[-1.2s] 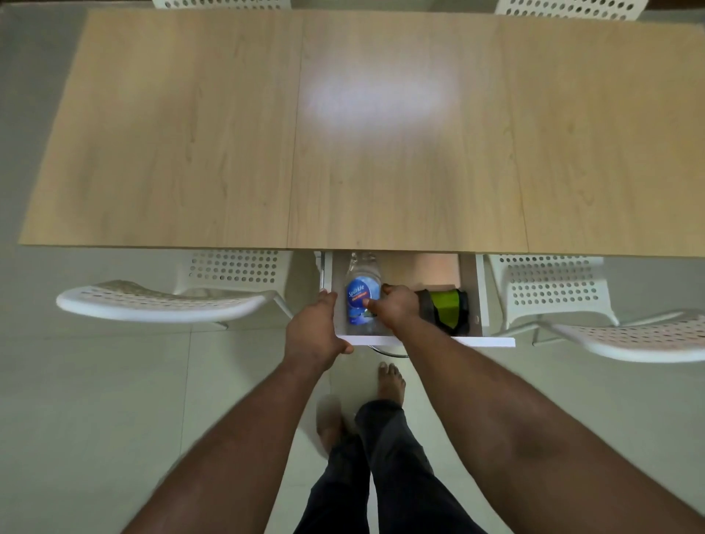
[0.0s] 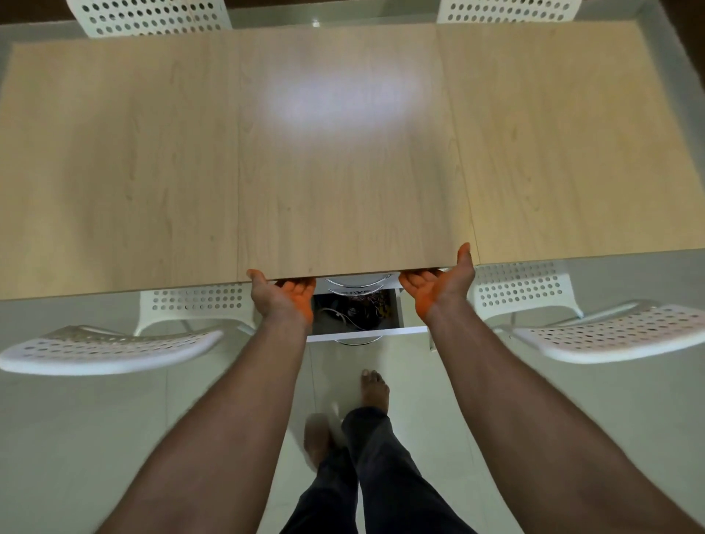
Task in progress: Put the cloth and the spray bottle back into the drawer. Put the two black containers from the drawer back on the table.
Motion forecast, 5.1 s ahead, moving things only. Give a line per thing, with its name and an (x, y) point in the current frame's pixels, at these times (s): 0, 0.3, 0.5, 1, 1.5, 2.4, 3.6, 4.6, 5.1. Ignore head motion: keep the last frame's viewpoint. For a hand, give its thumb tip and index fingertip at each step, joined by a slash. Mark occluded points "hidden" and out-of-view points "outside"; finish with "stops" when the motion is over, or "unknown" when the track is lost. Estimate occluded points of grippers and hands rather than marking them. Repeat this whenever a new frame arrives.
white drawer with cables and clutter: (357, 316) (357, 316) (357, 316) (355, 314) (354, 297) hidden hidden hidden (368, 312)
white drawer with metal handle: hidden (357, 289) (357, 289) (357, 289) (357, 289) (357, 293) (360, 336) (364, 316) (367, 302)
black square container: hidden hidden hidden hidden hidden hidden (360, 319) (365, 321) (369, 240)
left hand: (258, 268)/(286, 277) (287, 293)/(314, 302) (306, 309)/(317, 325) (300, 308)/(317, 321) (292, 286)/(320, 285) (338, 307)/(333, 295) (347, 353)/(329, 363) (330, 304)/(343, 316) (329, 255)/(338, 260)
right hand: (458, 243)/(422, 257) (427, 283)/(402, 296) (400, 310)/(392, 323) (401, 305)/(388, 312) (417, 281)/(391, 289) (357, 320)/(351, 300) (384, 326)/(387, 328) (400, 335)/(403, 337) (413, 253)/(404, 247)

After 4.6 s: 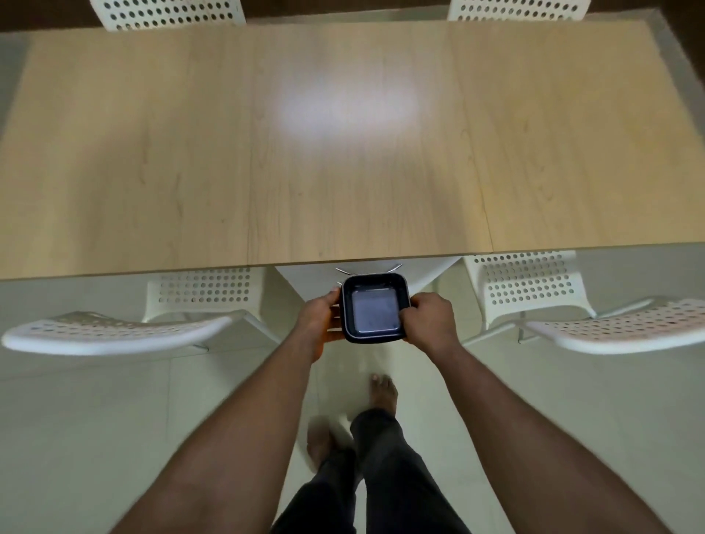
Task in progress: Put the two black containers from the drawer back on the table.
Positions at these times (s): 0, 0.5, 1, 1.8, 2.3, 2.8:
white drawer with metal handle: (375, 301) (380, 281) hidden hidden hidden hidden
black square container: (374, 308) (382, 218) (354, 138) (389, 108) (387, 98) (394, 99)
left hand: (339, 290)/(352, 303) (341, 231)/(350, 237) (310, 147)/(322, 158) (283, 120)/(289, 129) (333, 150)/(329, 79) (326, 149)/(325, 77)
right hand: (412, 322)/(414, 325) (428, 230)/(418, 226) (392, 146)/(399, 148) (416, 121)/(420, 121) (376, 129)/(377, 67) (394, 131)/(384, 67)

